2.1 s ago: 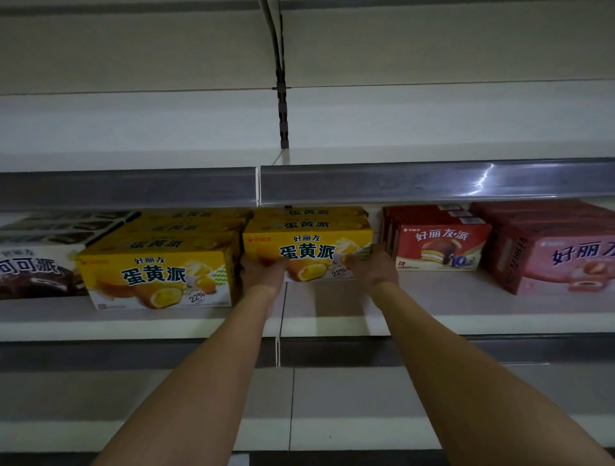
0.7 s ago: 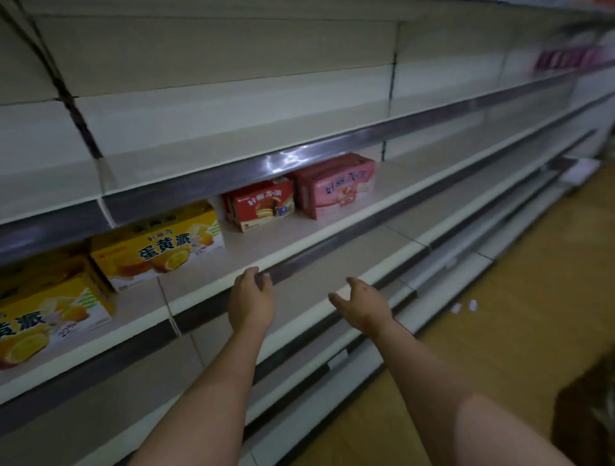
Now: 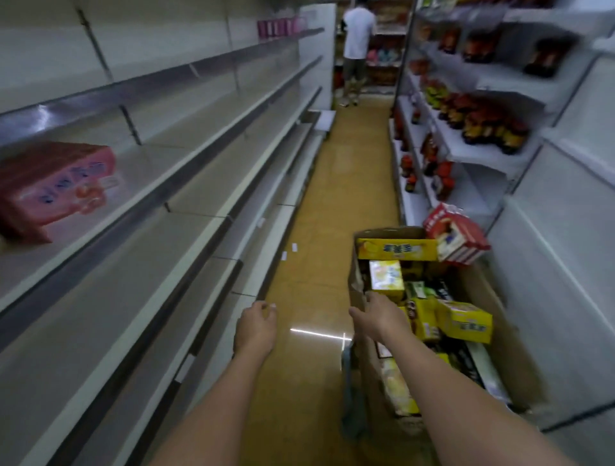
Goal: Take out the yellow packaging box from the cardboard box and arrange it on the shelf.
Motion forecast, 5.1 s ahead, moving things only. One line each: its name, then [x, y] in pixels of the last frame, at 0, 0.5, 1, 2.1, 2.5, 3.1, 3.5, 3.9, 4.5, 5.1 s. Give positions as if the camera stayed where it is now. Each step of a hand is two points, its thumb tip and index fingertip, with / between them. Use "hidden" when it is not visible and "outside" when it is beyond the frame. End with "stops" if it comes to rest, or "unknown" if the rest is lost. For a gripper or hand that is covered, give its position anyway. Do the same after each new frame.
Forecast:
large yellow custard pie box: [397, 249] [397, 249] [397, 249] [395, 242] [400, 235] [377, 240] [294, 293] [75, 382] outside outside
left hand: [269, 302]/[266, 303] [368, 271]/[357, 269] [372, 261]/[357, 247] [370, 250]/[370, 229] [382, 246]/[367, 225] [412, 264]/[388, 255] [268, 285]/[291, 297] [70, 390]/[25, 440] outside outside
right hand: [348, 305]/[367, 294] [442, 274]/[455, 264] [417, 254]/[427, 240] [401, 250]/[400, 225] [404, 247]/[398, 218] [370, 243]/[372, 256] [304, 275]/[304, 288] [175, 327]/[168, 373] outside outside

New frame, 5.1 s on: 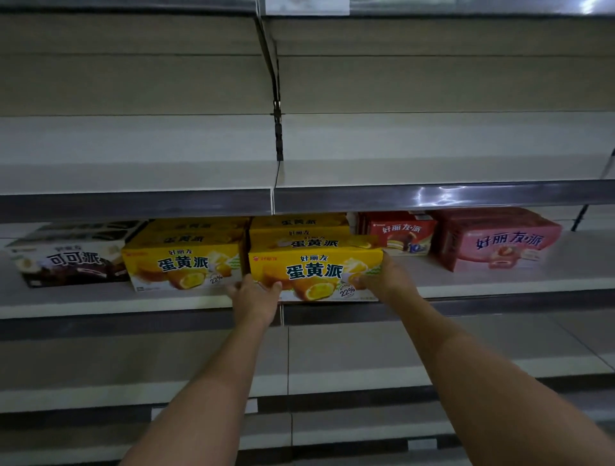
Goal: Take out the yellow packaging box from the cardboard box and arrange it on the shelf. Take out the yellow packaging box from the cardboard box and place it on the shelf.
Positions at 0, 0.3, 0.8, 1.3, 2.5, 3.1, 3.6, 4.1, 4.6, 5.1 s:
large yellow custard pie box: [315, 275] [305, 268] [302, 261] [299, 267] hidden hidden hidden hidden hidden hidden
left hand: [278, 282]/[255, 277] [283, 281]/[254, 271] [293, 266]/[256, 260] [276, 262]/[261, 268] outside unknown
right hand: [346, 279]/[364, 261] [327, 272]/[347, 256] [327, 264]/[345, 250] [324, 268]/[346, 258] outside unknown

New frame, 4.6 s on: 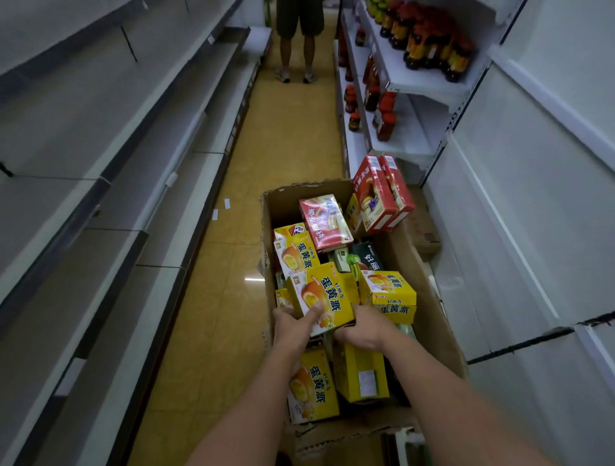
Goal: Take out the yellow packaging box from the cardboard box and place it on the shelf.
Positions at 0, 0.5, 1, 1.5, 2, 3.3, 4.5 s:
small yellow custard pie box: [322, 298] [193, 291] outside hidden outside outside outside
small yellow custard pie box: [361, 368] [285, 278] outside hidden hidden outside outside
left hand: [316, 303]/[294, 311] [215, 293]/[175, 313] outside unknown
right hand: [332, 332]/[338, 317] [309, 244]/[315, 231] outside unknown

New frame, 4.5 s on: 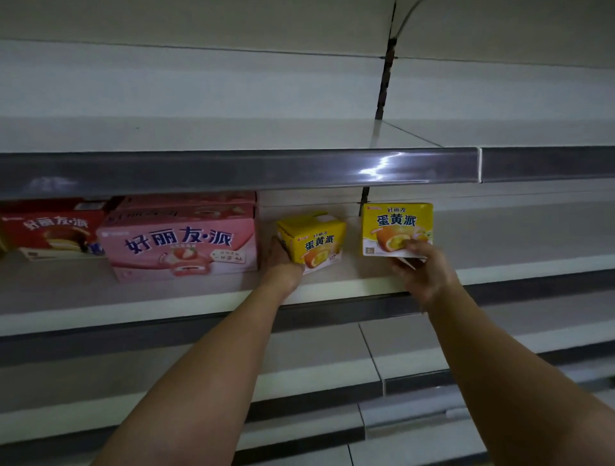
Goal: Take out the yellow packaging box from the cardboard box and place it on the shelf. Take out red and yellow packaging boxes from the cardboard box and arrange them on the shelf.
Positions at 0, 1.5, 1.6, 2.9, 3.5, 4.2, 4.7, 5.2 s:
small yellow custard pie box: [312, 241] [301, 196] [300, 196] hidden hidden hidden hidden hidden
small yellow custard pie box: [397, 230] [303, 226] stops
left hand: [303, 268]/[284, 241] [288, 239]/[271, 224] [286, 238]/[269, 223] [288, 317]/[260, 320] unknown
right hand: [400, 247]/[401, 237] [321, 239]/[316, 215] [321, 235]/[315, 215] [328, 276]/[319, 271] outside unknown

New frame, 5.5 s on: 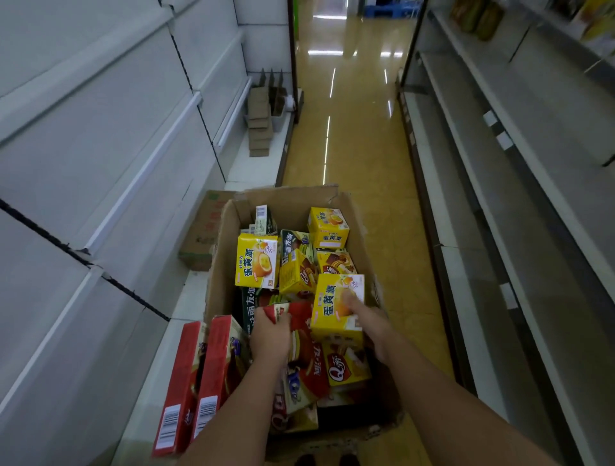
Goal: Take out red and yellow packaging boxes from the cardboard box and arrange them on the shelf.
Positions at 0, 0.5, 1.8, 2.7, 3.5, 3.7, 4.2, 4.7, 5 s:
small yellow custard pie box: [338, 307] [377, 269] outside outside outside outside outside outside outside
red chocolate pie box: [300, 356] [352, 329] outside outside outside outside outside outside outside
left hand: [283, 310]/[278, 313] [325, 246]/[322, 250] outside outside outside outside outside outside outside
right hand: [337, 286]/[346, 308] [397, 256]/[363, 263] outside unknown

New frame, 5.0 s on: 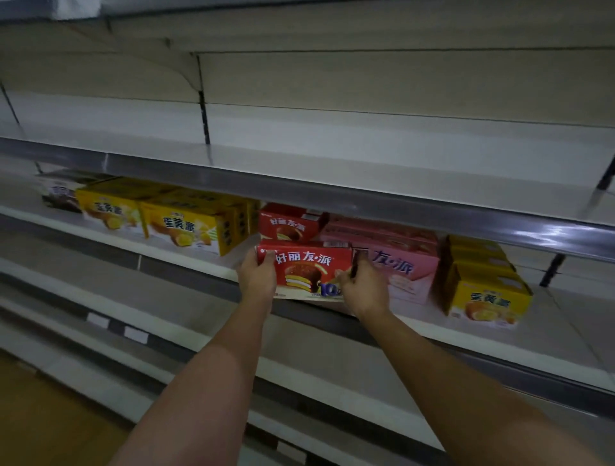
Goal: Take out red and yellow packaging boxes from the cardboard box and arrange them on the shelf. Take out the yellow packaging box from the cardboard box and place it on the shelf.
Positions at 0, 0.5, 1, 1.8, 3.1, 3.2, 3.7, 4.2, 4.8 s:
red chocolate pie box: [305, 272] [256, 249] [266, 238] [266, 227] [254, 232] [254, 232] hidden hidden hidden
left hand: [271, 250]/[272, 246] [243, 235]/[245, 228] [261, 239]/[261, 230] [265, 238]/[267, 227] [257, 380]/[275, 377] [248, 429]/[266, 429] outside unknown
right hand: [337, 269]/[347, 263] [289, 252]/[302, 253] [291, 240]/[309, 242] [285, 232]/[304, 236] outside outside unknown

